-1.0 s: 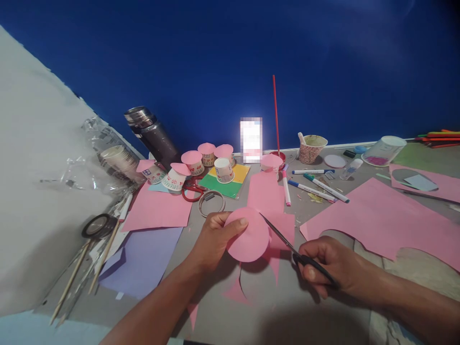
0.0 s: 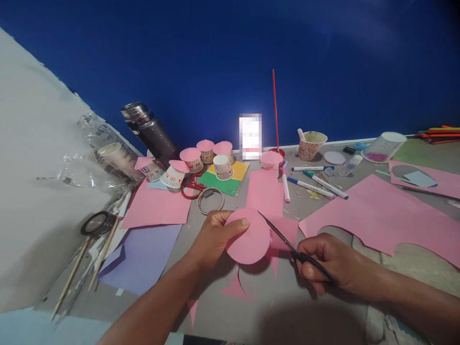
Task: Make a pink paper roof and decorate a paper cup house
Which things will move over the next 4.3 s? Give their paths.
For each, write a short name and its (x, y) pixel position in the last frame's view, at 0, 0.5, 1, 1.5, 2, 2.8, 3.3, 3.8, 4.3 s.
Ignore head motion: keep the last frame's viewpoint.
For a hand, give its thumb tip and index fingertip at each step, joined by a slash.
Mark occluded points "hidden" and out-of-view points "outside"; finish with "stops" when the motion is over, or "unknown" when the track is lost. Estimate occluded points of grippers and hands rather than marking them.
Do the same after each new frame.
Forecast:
pink paper circle: (248, 236) (247, 237) (247, 242) (248, 247) (246, 251) (245, 260) (250, 251) (108, 319) (263, 241)
black-handled scissors: (296, 253) (296, 253) (296, 255) (298, 258) (298, 258) (299, 262) (311, 229) (300, 228) (304, 226)
pink paper sheet with two round cutouts: (264, 201) (265, 201) (264, 203) (264, 206) (263, 207) (263, 209) (268, 207) (257, 209) (257, 209)
left hand: (253, 221)/(247, 235) (252, 221)/(245, 235) (254, 226)/(245, 242) (255, 232)/(242, 249) (256, 234)/(241, 251) (253, 248)/(229, 257) (257, 241)/(250, 249) (144, 271)/(149, 272) (275, 233)/(268, 232)
right hand: (292, 274)/(309, 278) (292, 274)/(312, 279) (295, 278)/(313, 283) (294, 282)/(313, 285) (297, 281)/(315, 288) (297, 288)/(317, 291) (318, 250)/(315, 257) (292, 240)/(308, 246) (305, 243)/(309, 255)

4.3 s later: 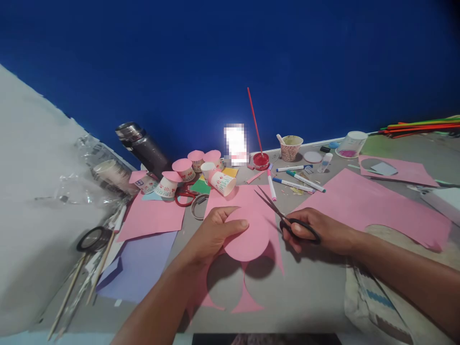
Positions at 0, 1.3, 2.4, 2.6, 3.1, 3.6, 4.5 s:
pink paper circle: (247, 234) (248, 248) (247, 246) (247, 242) (251, 220) (251, 217) (258, 220)
black-handled scissors: (283, 218) (286, 244) (285, 241) (283, 236) (290, 212) (294, 205) (292, 212)
left hand: (255, 225)/(252, 226) (255, 239)/(254, 241) (255, 238)/(256, 241) (254, 231)/(253, 233) (253, 215)/(249, 215) (254, 213)/(250, 211) (260, 221)/(260, 210)
right hand: (282, 232)/(291, 244) (292, 258)/(302, 266) (288, 258)/(303, 265) (283, 251)/(296, 258) (283, 221)/(299, 227) (294, 214)/(307, 218) (298, 217)/(302, 215)

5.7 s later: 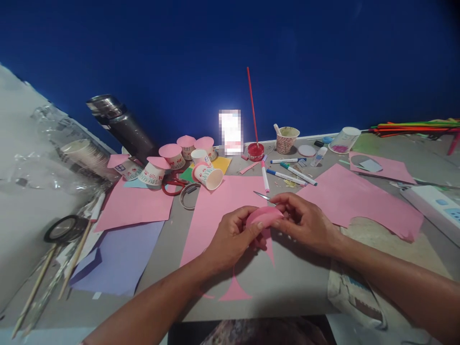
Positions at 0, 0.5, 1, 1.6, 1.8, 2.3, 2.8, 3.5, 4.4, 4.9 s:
pink paper circle: (265, 218) (268, 221) (269, 224) (265, 226) (264, 224) (262, 225) (263, 223) (268, 223) (266, 225) (267, 227)
left hand: (271, 220)/(270, 217) (268, 221)/(272, 224) (268, 221)/(270, 230) (273, 229)/(274, 239) (275, 233)/(271, 239) (272, 232)/(268, 239) (267, 235)/(268, 238) (270, 236)/(268, 240) (262, 237)/(255, 227) (265, 237)/(257, 226)
right hand: (272, 221)/(270, 207) (274, 224)/(273, 227) (271, 225)/(273, 227) (273, 220)/(275, 227) (274, 216)/(278, 225) (272, 218)/(278, 228) (272, 223)/(273, 222) (276, 235)/(266, 222) stops

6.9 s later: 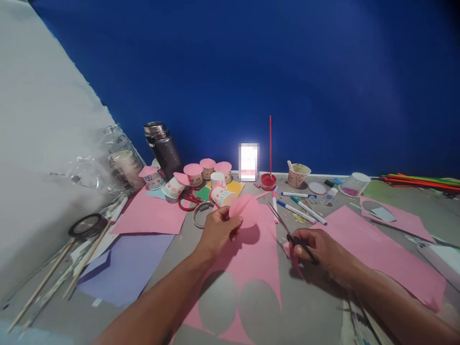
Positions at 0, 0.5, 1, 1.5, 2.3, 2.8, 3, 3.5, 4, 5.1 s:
pink paper circle: (244, 210) (245, 209) (252, 221) (253, 222) (252, 223) (251, 224) (250, 225) (251, 225) stops
left hand: (245, 218)/(238, 221) (247, 221)/(241, 222) (251, 226)/(246, 226) (255, 226)/(249, 225) (253, 221)/(248, 227) (252, 222)/(247, 230) (254, 224)/(246, 232) (253, 225)/(248, 231) (253, 226)/(246, 232) (251, 229)/(246, 235)

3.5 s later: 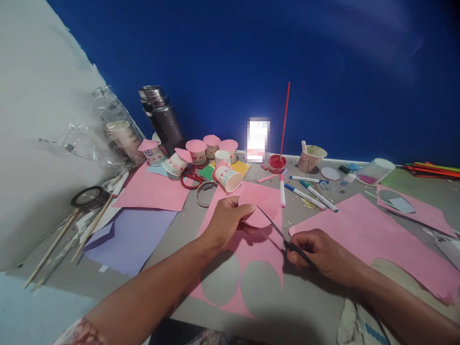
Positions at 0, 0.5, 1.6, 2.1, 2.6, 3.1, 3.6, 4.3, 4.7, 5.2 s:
pink paper circle: (257, 207) (256, 207) (257, 211) (254, 210) (261, 210) (265, 209) (278, 227) (284, 241) (281, 250) (281, 250)
black-handled scissors: (289, 244) (289, 245) (289, 242) (294, 237) (308, 219) (313, 226) (327, 223) stops
left hand: (259, 207)/(252, 213) (259, 208)/(251, 213) (257, 211)/(251, 217) (257, 209)/(249, 212) (262, 211)/(255, 215) (270, 213)/(262, 210) (278, 221)/(271, 214) (280, 233)/(270, 233) (283, 236)/(275, 236) (281, 237)/(270, 240)
right hand: (287, 256)/(303, 264) (286, 255)/(305, 267) (285, 251)/(305, 259) (293, 245)/(308, 252) (313, 225)/(320, 228) (309, 218)/(315, 224) (288, 241)/(288, 243) (293, 228)/(292, 236) (289, 236)/(284, 243) (284, 239)/(285, 245)

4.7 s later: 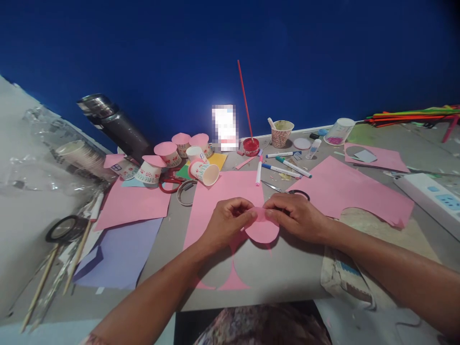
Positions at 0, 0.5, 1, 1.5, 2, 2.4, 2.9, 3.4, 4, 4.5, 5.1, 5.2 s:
pink paper circle: (262, 225) (262, 226) (263, 229) (261, 224) (260, 225) (263, 225) (255, 222) (247, 208) (256, 215) (253, 214) (250, 224) (250, 225)
small glue bottle: (313, 149) (313, 149) (313, 149) (313, 149) (313, 149) (313, 149) (313, 149) (319, 151) (273, 196) (274, 203) (265, 210) (265, 211)
left hand: (260, 213)/(254, 215) (259, 214)/(251, 219) (261, 216)/(255, 222) (258, 212)/(252, 219) (256, 215)/(252, 221) (263, 224)/(257, 229) (265, 220)/(253, 226) (251, 202)/(244, 213) (253, 214)/(255, 218) (249, 212)/(254, 215) (244, 210)/(246, 216) (243, 210)/(245, 216)
right hand: (266, 211)/(264, 219) (263, 215)/(266, 221) (265, 217)/(270, 224) (267, 214)/(269, 219) (269, 214)/(264, 217) (268, 219)/(257, 207) (277, 204)/(271, 203) (315, 152)/(316, 146) (282, 198)/(281, 198) (279, 203)/(275, 202) (268, 215)/(270, 214) (267, 215)/(271, 215)

